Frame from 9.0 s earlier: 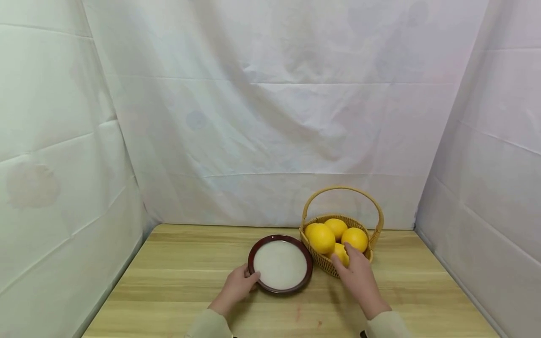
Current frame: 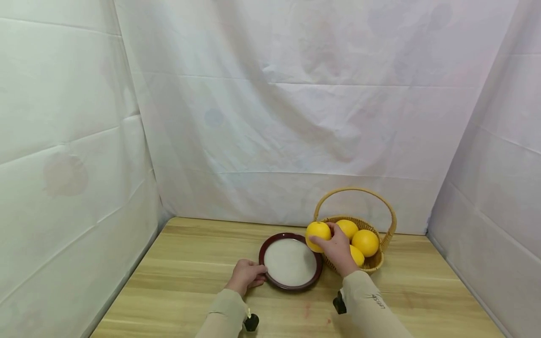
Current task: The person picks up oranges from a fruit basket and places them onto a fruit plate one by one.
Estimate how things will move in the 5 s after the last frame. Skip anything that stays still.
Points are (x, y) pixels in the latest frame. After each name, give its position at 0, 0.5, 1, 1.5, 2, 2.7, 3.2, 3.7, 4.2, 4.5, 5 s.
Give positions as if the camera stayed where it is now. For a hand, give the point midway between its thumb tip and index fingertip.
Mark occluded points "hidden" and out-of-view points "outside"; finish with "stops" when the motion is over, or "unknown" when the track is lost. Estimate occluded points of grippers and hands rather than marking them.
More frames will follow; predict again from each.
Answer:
yellow-orange orange: (318, 237) (315, 238) (312, 239) (307, 241) (303, 244) (296, 249) (293, 251) (289, 252) (286, 253) (284, 253) (279, 253)
right hand: (318, 231) (315, 233) (312, 234) (308, 236) (302, 240) (294, 246) (291, 247) (287, 249) (285, 250) (282, 250) (277, 250)

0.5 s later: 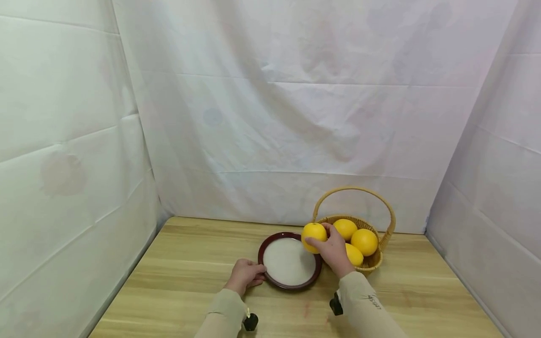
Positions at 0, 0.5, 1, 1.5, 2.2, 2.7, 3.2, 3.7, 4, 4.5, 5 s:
yellow-orange orange: (314, 238) (311, 238) (306, 240) (302, 244) (295, 248) (292, 251) (289, 251) (285, 252) (283, 252) (278, 252) (274, 252)
right hand: (314, 232) (311, 234) (307, 236) (301, 239) (293, 245) (290, 247) (286, 248) (284, 250) (282, 250) (277, 250) (271, 251)

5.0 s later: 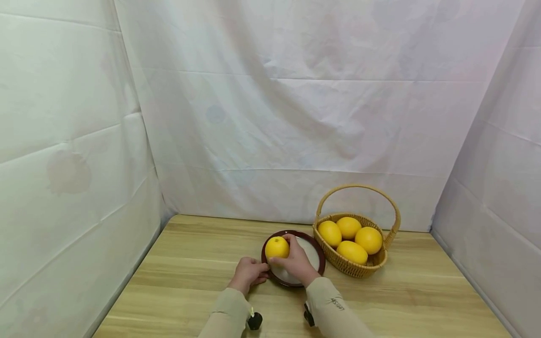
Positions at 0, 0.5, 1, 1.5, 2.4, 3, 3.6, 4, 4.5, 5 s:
yellow-orange orange: (277, 251) (277, 250) (273, 248) (276, 240) stops
right hand: (275, 249) (275, 248) (276, 250) (280, 249) (290, 248) (294, 250) (299, 249) (304, 249) (307, 245) (314, 244)

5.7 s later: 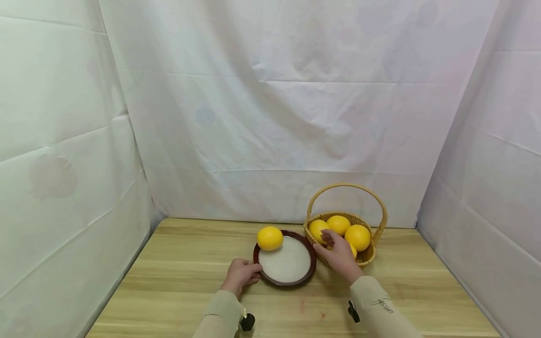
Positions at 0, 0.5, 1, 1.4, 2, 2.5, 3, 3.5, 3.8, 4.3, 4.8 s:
right hand: (319, 240) (325, 238) (330, 237) (334, 238) (336, 239) (335, 241) (335, 244) (335, 247) stops

